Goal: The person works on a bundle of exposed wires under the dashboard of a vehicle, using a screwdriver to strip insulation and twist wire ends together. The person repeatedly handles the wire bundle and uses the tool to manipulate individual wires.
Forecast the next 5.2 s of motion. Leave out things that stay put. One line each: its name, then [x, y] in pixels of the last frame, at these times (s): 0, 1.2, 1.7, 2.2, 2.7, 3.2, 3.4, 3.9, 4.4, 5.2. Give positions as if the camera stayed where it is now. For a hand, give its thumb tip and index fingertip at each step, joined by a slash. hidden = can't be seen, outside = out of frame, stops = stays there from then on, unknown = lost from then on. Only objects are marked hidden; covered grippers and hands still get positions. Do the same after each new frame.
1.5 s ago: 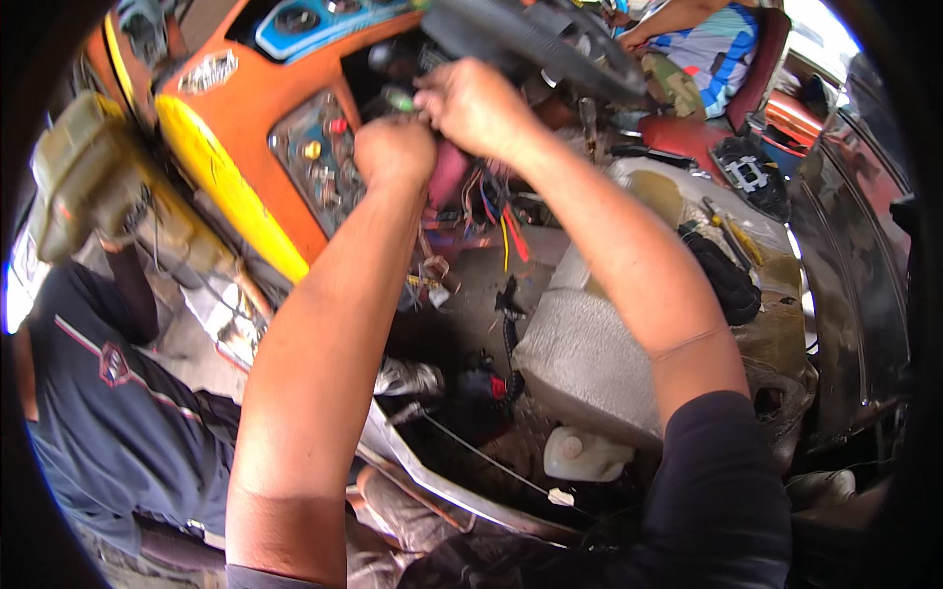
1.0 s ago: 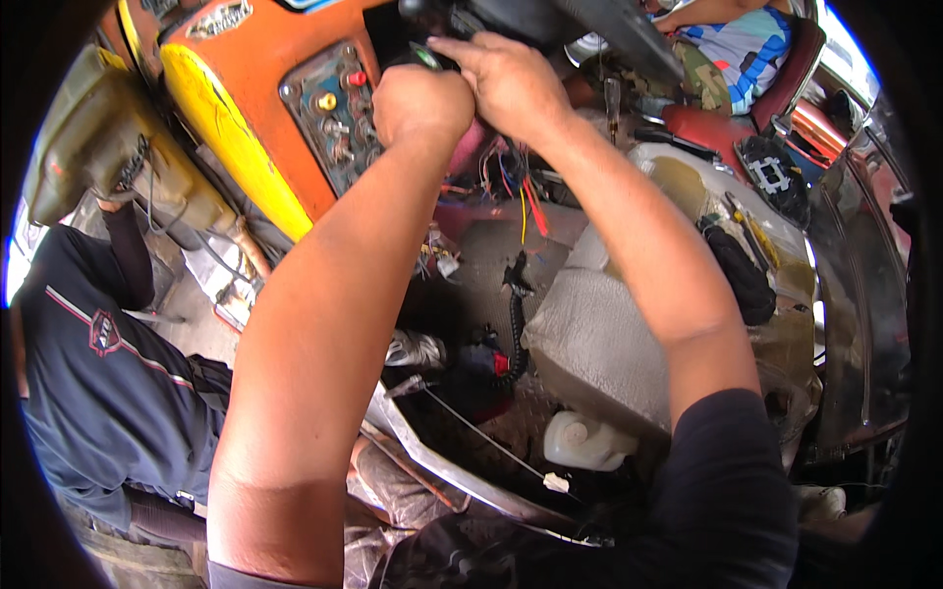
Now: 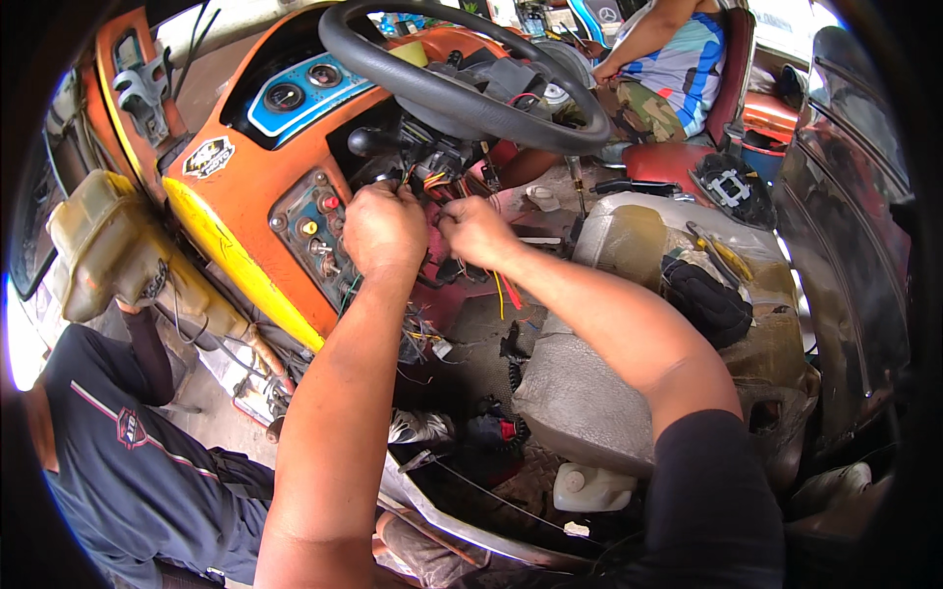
black electrical tape roll with green core: hidden hidden hidden [424, 190] [423, 188] [420, 186] [425, 189] [402, 169] [397, 180] hidden
bundle of multicolored wires: [418, 287] [416, 291] [407, 288] [410, 280] [413, 276] [413, 271] [419, 275] [418, 278] [423, 293] [396, 326]
left hand: [405, 188]/[395, 194] [401, 186]/[387, 189] [400, 189]/[389, 191] [394, 183]/[393, 176] [401, 181]/[402, 177] [398, 193]/[389, 198] [398, 198]/[392, 200] [405, 188]/[401, 188] [402, 185]/[389, 200] [390, 215]/[385, 214]
right hand: [442, 230]/[441, 238] [406, 189]/[387, 182] [406, 213]/[402, 199] [422, 210]/[424, 206] [427, 202]/[427, 199] [433, 200]/[423, 188] [434, 203]/[436, 203] [417, 171]/[423, 169] [397, 182]/[404, 172] [409, 222]/[402, 223]

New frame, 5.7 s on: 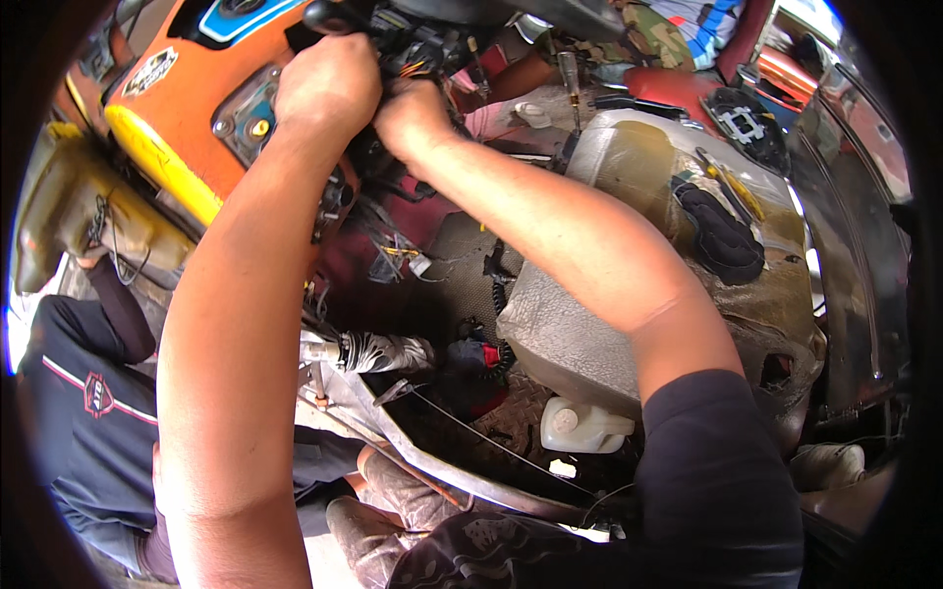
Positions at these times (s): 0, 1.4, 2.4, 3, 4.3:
bundle of multicolored wires: [342, 191] [336, 177] [321, 166] [326, 186] [317, 194]
left hand: [361, 67]/[352, 66] [348, 70]/[346, 71] [336, 52]/[337, 54] [345, 70]/[334, 72] [326, 74]/[322, 74]
right hand: [374, 110]/[369, 101] [398, 33]/[393, 18] [359, 86]/[373, 94] [394, 31]/[398, 20] [372, 39]/[391, 21]

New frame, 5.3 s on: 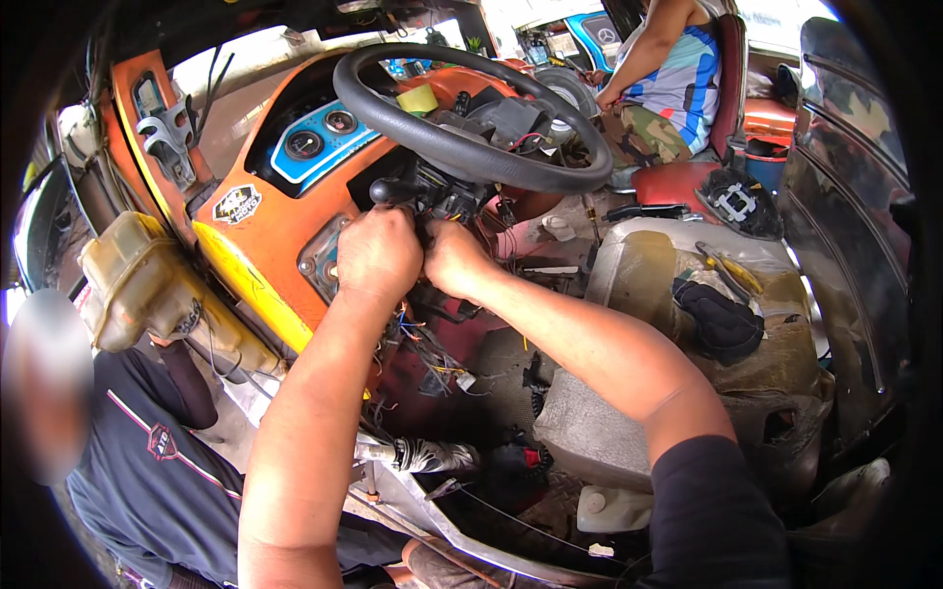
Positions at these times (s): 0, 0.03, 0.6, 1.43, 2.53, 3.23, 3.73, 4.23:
black electrical tape roll with green core: hidden hidden [399, 216] [422, 235] [422, 245] [418, 214] [434, 234] [410, 218]
bundle of multicolored wires: [398, 321] [397, 321] [400, 337] [401, 320] [406, 333] [413, 336] [417, 345] [409, 346]
left hand: [402, 232]/[399, 226] [401, 234]/[397, 228] [401, 250]/[400, 240] [409, 242]/[404, 236] [407, 247]/[405, 241] [409, 244]/[405, 234] [409, 247]/[404, 245] [404, 247]/[399, 239]
right hand: [422, 254]/[421, 241] [421, 253]/[421, 240] [423, 221]/[417, 213] [437, 254]/[441, 251] [438, 256]/[445, 252] [438, 234]/[428, 215] [437, 243]/[440, 234] [434, 230]/[423, 210]

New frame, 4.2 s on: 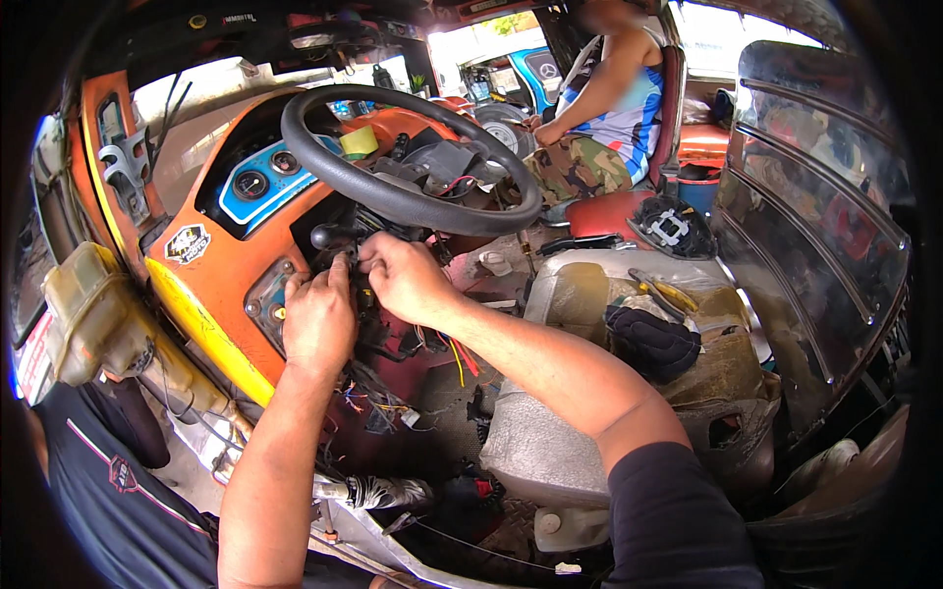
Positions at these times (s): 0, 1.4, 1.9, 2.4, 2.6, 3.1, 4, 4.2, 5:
black electrical tape roll with green core: [352, 261] [350, 296] stops
bundle of multicolored wires: [354, 386] [351, 349] [363, 344] [367, 351] [367, 351] [367, 351] [367, 351] [367, 351] [353, 365]
left hand: [345, 291]/[341, 283] [371, 515]/[354, 499] [391, 538]/[387, 530] [392, 534]/[388, 525] [392, 537]/[387, 528] [386, 544]/[382, 536] [369, 515]/[323, 460] [321, 439]/[271, 387] [358, 537]/[350, 519]
right hand: [374, 275]/[363, 255] [350, 297]/[344, 296] [377, 373]/[389, 384] [411, 433]/[408, 420] [409, 435]/[405, 421] [409, 442]/[406, 426] [409, 446]/[406, 430] [413, 452]/[409, 434] [321, 364]/[340, 371]

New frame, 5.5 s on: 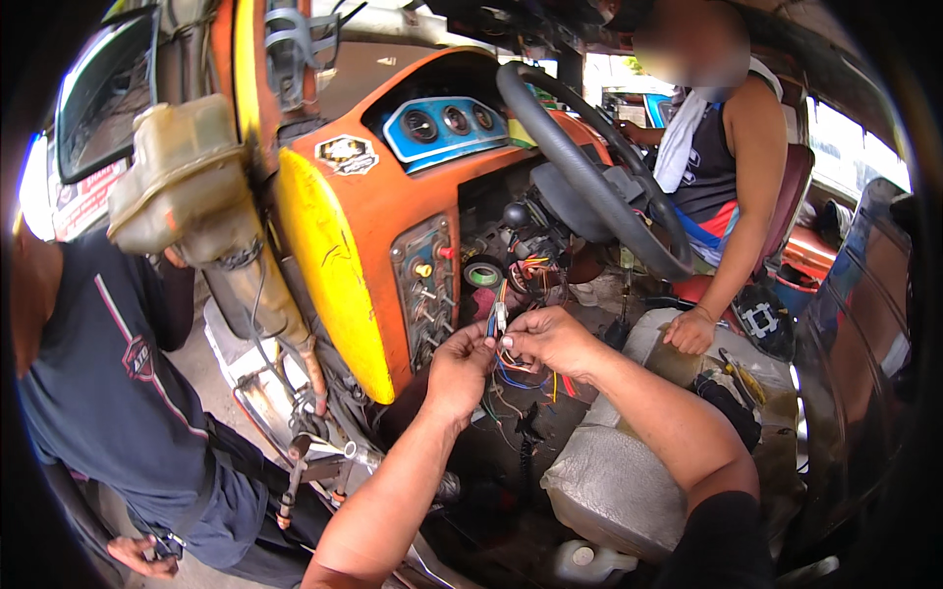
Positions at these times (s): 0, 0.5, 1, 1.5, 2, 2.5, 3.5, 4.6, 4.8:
black electrical tape roll with green core: [483, 272] [483, 272] [483, 272] [483, 272] [505, 277] [528, 282] [494, 284] hidden hidden
bundle of multicolored wires: [498, 333] [507, 334] [509, 342] [513, 361] [513, 343] [520, 363] [531, 354] [517, 345] [526, 353]
left hand: [492, 340]/[494, 325] [505, 353]/[506, 335] [521, 375]/[518, 349] [539, 300]/[524, 307] [525, 262]/[546, 294] [538, 289]/[530, 300] [542, 285]/[548, 303] [530, 275]/[548, 298] [543, 282]/[552, 302]
right hand: [503, 340]/[504, 347] [515, 335]/[518, 345] [512, 358]/[516, 363] [522, 361]/[532, 370] [537, 318]/[519, 271] [560, 298]/[551, 278] [569, 284]/[547, 262] [557, 299]/[540, 266] [556, 300]/[544, 272]

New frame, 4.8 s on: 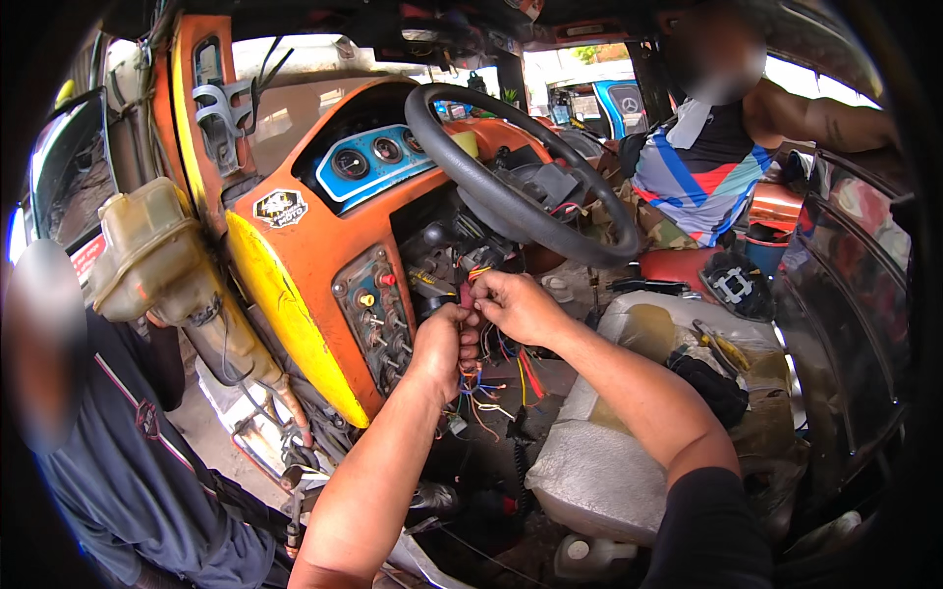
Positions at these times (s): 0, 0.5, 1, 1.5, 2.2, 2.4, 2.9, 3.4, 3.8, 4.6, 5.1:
black electrical tape roll with green core: hidden [475, 307] [471, 304] [467, 301] [477, 307] [444, 301] [465, 314] [483, 324] [487, 336] [495, 361] [478, 387]
bundle of multicolored wires: [469, 368] [470, 375] [461, 363] [466, 382] [471, 381] [474, 382] [462, 369] [461, 373] [475, 370] [442, 362] [438, 367]
left hand: [460, 302]/[470, 320] [463, 315]/[468, 327] [449, 294]/[465, 315] [460, 313]/[464, 327] [464, 318]/[469, 330] [464, 307]/[471, 324] [458, 300]/[468, 324] [463, 304]/[468, 328] [462, 305]/[457, 316] [463, 395]/[454, 378] [418, 383]/[431, 372]
right hand: [483, 314]/[468, 290] [485, 315]/[475, 299] [480, 319]/[459, 300] [474, 311]/[471, 293] [487, 320]/[480, 304] [470, 305]/[462, 293] [464, 302]/[464, 313] [469, 305]/[466, 305] [477, 317]/[478, 316] [448, 355]/[460, 364] [443, 375]/[450, 383]

